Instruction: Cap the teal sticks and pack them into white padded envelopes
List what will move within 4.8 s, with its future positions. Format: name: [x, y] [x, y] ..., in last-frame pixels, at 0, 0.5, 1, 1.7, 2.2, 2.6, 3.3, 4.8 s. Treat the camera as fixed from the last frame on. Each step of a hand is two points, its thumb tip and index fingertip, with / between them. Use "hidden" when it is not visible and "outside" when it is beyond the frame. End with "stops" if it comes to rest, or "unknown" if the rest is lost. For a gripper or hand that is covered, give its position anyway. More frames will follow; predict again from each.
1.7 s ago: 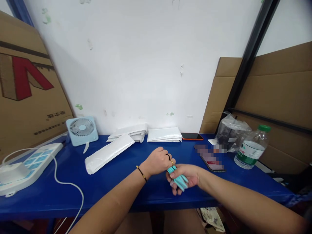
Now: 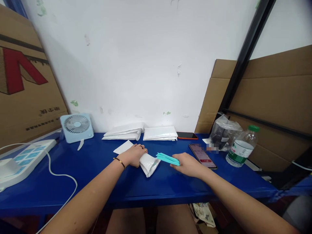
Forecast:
white padded envelope: [139, 158] [141, 157] [158, 149] [152, 143] [141, 127] [125, 125] stops
bunch of teal sticks: [169, 159] [165, 163] [170, 151] hidden hidden hidden hidden hidden
white padded envelope: [160, 132] [160, 132] [160, 132] [160, 132] [160, 132] [160, 132] [151, 123] [165, 135]
left hand: [138, 164]/[146, 156] [139, 164]/[147, 157] [159, 158]/[161, 147] [155, 149]/[154, 135] [134, 132]/[131, 122] [127, 134]/[118, 127] [140, 137]/[133, 123] [154, 143]/[160, 132]
right hand: [173, 166]/[176, 166] [177, 165]/[175, 162] [162, 155]/[155, 140] [166, 129]/[166, 126] [148, 119]/[152, 123] [139, 118]/[140, 122] [172, 124]/[168, 122] [173, 143]/[171, 147]

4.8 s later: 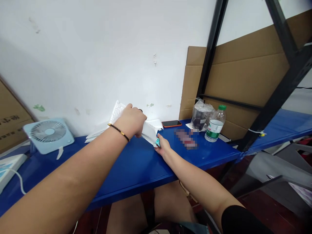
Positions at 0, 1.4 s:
white padded envelope: [139, 125] [91, 155]
bunch of teal sticks: [158, 142] [153, 148]
left hand: [138, 136]/[143, 125] [107, 153]/[111, 136]

